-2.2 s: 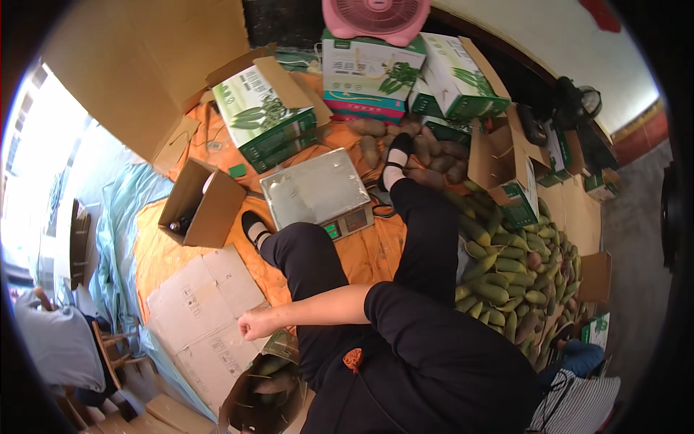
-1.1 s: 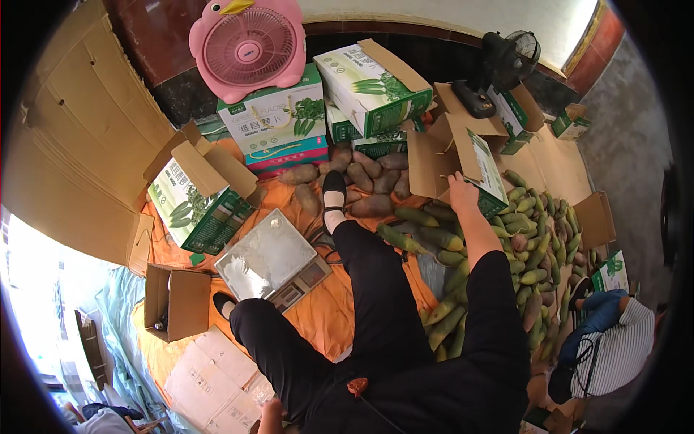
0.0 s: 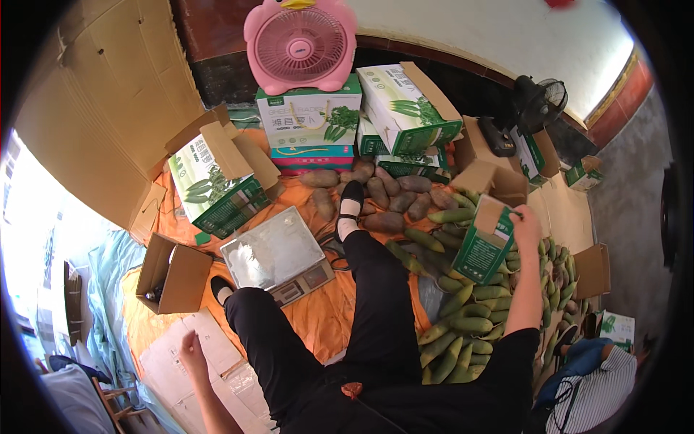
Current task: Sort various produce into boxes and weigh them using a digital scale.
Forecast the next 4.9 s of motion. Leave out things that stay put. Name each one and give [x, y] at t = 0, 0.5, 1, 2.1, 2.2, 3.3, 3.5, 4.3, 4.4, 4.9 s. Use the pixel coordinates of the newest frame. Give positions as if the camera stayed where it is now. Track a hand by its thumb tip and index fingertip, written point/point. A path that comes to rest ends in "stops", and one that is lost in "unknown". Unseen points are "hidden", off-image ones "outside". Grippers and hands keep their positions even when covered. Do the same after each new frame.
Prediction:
green and white carton with yellow handles: [488, 222] [467, 197] [283, 196] [261, 229] [263, 228] [266, 236] stops
left hand: [195, 336]/[193, 331] [215, 288]/[217, 278] [270, 289]/[252, 246] [266, 280]/[257, 258] [263, 278]/[258, 262] [247, 283]/[245, 275] [246, 283]/[245, 274] [243, 285]/[243, 276] [252, 281]/[253, 274] [247, 285]/[249, 277]
right hand: [513, 215]/[517, 212] [537, 169]/[536, 172] [328, 179]/[334, 179] [309, 262]/[302, 253] [317, 254]/[311, 246] [374, 319]/[376, 317] [385, 323]/[386, 319] [403, 331]/[403, 331] [412, 327]/[411, 330] [456, 270]/[451, 283]

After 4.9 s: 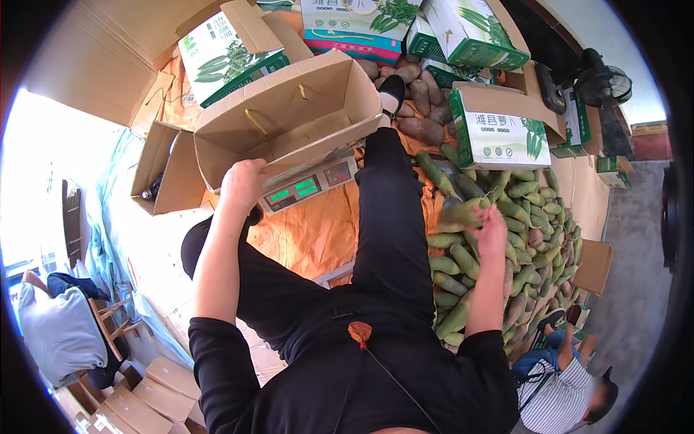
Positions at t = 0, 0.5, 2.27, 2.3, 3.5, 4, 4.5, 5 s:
green radish: [464, 213] [365, 89] hidden hidden [297, 156] hidden hidden hidden
long green radish: hidden hidden [476, 219] [476, 219] [338, 104] [274, 146] [289, 139] [289, 139]
left hand: [260, 177]/[263, 167] [283, 193]/[277, 151] [281, 202]/[272, 154] [283, 202]/[275, 155] [273, 192]/[280, 178] [272, 182]/[279, 168] [264, 174]/[269, 151] [273, 183]/[269, 147]
right hand: [495, 205]/[487, 217] [443, 56]/[430, 77] [449, 232]/[447, 227] [450, 235]/[448, 231] [363, 103]/[365, 80] [282, 129]/[297, 123] [430, 99]/[421, 92] [419, 233]/[421, 229]

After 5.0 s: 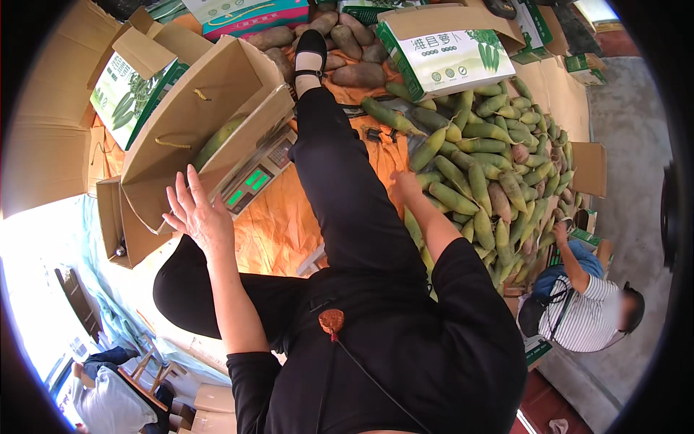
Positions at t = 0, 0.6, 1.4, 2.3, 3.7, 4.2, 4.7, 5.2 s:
pale green radish with thin root: hidden hidden [435, 151] [267, 47] [230, 135] stops
green radish with yellowish tip: hidden hidden hidden hidden hidden hidden [418, 175] [394, 61]
left hand: [212, 197]/[189, 167] [216, 203]/[190, 171] [223, 198]/[201, 162] [222, 200]/[197, 169] [218, 202]/[191, 167] [221, 202]/[194, 169] [226, 201]/[199, 166] [228, 199]/[198, 164]
right hand: [392, 184]/[392, 178] [393, 193]/[392, 189] [424, 157]/[425, 163] outside/[315, 9] [407, 186]/[409, 176] [410, 198]/[410, 192] [413, 180]/[418, 164] [429, 82]/[456, 52]

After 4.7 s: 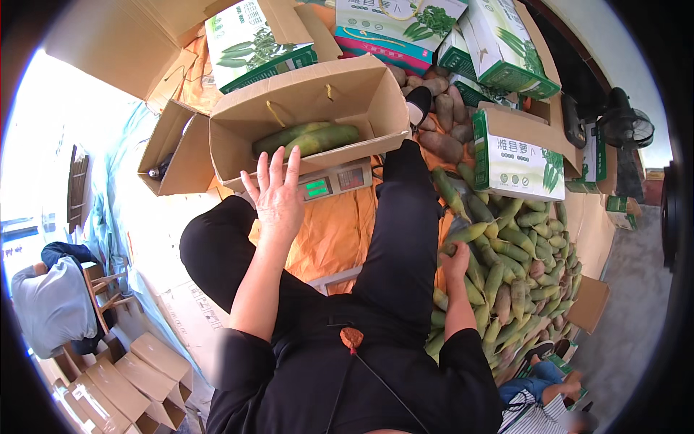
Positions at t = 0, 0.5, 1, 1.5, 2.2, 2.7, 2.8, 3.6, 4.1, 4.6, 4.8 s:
green radish with yellowish tip: [448, 252] [494, 159] [333, 121] [265, 153] stops
curved light green radish: hidden hidden hidden [435, 291] [435, 291] [426, 278] [429, 281] [466, 195] [362, 101] [334, 121] [334, 121]
left hand: [297, 193]/[295, 149] [300, 191]/[296, 148] [302, 190]/[295, 147] [297, 189]/[291, 144] [304, 186]/[303, 143] [285, 192]/[279, 148] [295, 189]/[290, 147] stops
right hand: [444, 254]/[454, 243] [512, 187]/[539, 173] [352, 130]/[370, 100] [461, 166]/[460, 159] [433, 293]/[438, 293] [410, 294]/[427, 288] [411, 295]/[428, 292] [458, 204]/[481, 190] [359, 124]/[382, 83] [387, 125]/[393, 110] [438, 159]/[441, 152]

